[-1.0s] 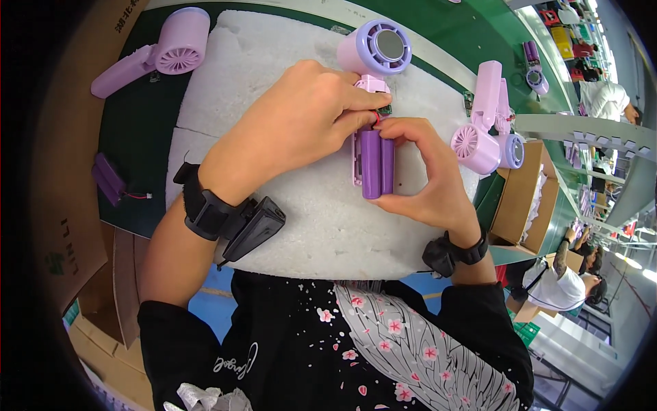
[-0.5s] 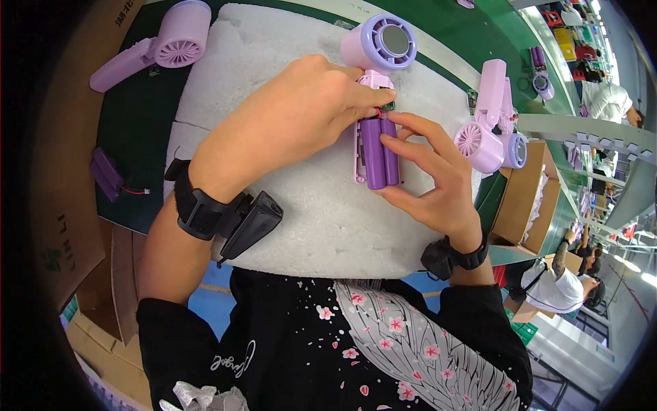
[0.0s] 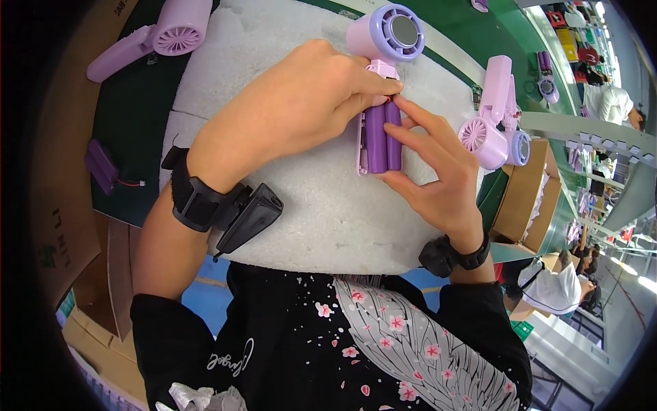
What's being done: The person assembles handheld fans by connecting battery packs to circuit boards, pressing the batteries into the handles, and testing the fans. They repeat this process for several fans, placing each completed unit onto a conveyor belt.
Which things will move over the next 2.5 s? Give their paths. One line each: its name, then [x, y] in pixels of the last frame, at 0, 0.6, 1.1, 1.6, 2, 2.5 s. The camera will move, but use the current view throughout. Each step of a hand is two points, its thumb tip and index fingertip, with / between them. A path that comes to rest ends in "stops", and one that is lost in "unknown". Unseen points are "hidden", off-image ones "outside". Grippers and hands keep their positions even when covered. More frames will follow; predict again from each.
pink fan with lavender face and open handle: [381, 72] [380, 67] [392, 81] [405, 15] outside outside
purple two-cell battery pack: [383, 137] [373, 125] [381, 142] [400, 48] outside outside
left hand: [369, 96]/[398, 83] [372, 120]/[391, 76] [378, 135]/[404, 93] [368, 71]/[381, 35] [251, 3]/outside [148, 48]/[142, 26]
right hand: [387, 172]/[387, 129] [366, 164]/[390, 89] [393, 128]/[396, 112] [403, 80]/[430, 44] [379, 132]/[381, 111] [362, 125]/[362, 115]

